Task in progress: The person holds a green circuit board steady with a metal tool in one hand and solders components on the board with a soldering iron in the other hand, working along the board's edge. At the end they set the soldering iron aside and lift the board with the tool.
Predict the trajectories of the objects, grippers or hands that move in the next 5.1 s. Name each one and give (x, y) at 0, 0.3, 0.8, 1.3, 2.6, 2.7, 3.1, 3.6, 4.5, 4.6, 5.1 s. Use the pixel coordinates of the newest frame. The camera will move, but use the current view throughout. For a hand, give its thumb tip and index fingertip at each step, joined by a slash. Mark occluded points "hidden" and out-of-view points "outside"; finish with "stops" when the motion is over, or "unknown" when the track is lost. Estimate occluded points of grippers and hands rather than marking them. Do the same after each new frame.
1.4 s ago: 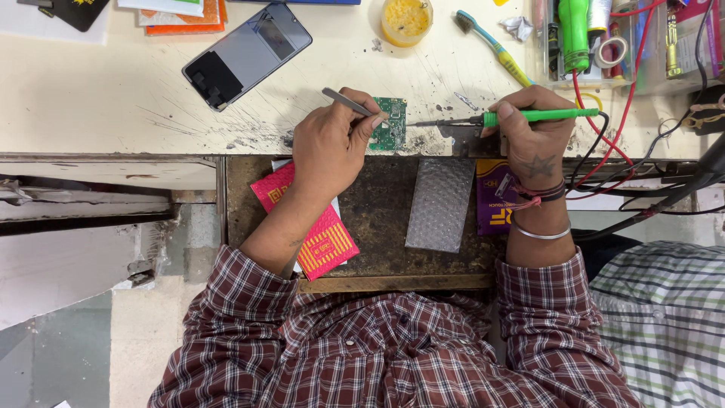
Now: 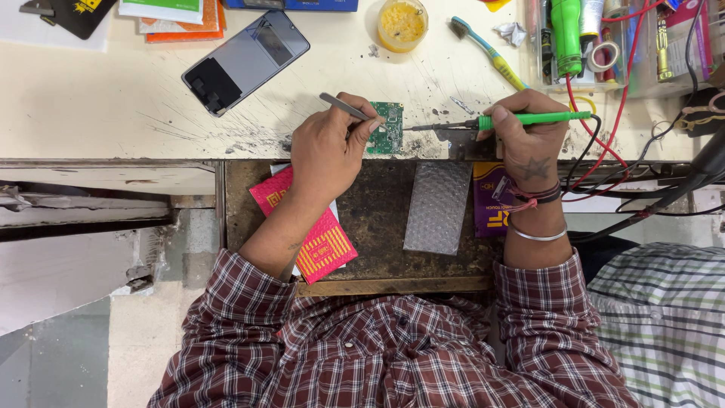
green soldering iron: (496, 121) (496, 120) (498, 117) (503, 110) (502, 108) (502, 108) (502, 110) (504, 110) stops
right hand: (497, 106)/(494, 112) (497, 106)/(495, 113) (500, 102)/(498, 109) (503, 97)/(500, 104) (503, 94)/(500, 101) (502, 97)/(497, 102) (503, 95)/(498, 104) (505, 96)/(499, 102) (509, 95)/(505, 101) stops

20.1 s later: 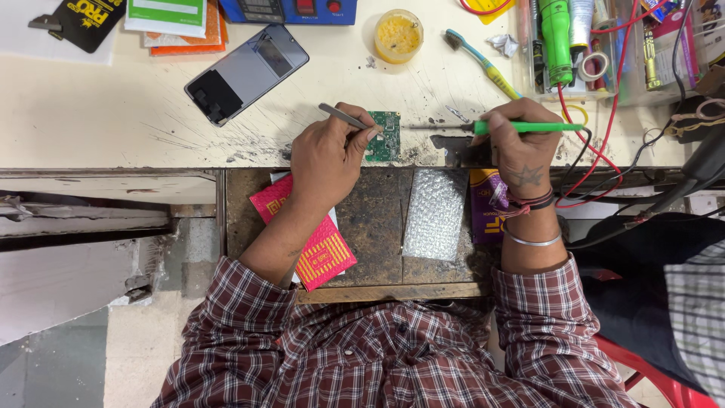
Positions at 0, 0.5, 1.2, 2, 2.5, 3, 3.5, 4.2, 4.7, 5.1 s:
green soldering iron: (492, 127) (516, 119) (493, 129) (491, 128) (489, 134) (495, 130) (504, 128) (501, 134) (496, 138) (493, 134)
right hand: (495, 108)/(490, 118) (531, 102)/(522, 101) (494, 118)/(491, 123) (493, 118)/(489, 124) (491, 124)/(487, 129) (497, 118)/(493, 123) (509, 110)/(503, 112) (508, 121)/(502, 124) (498, 127)/(491, 131) (496, 125)/(490, 129)

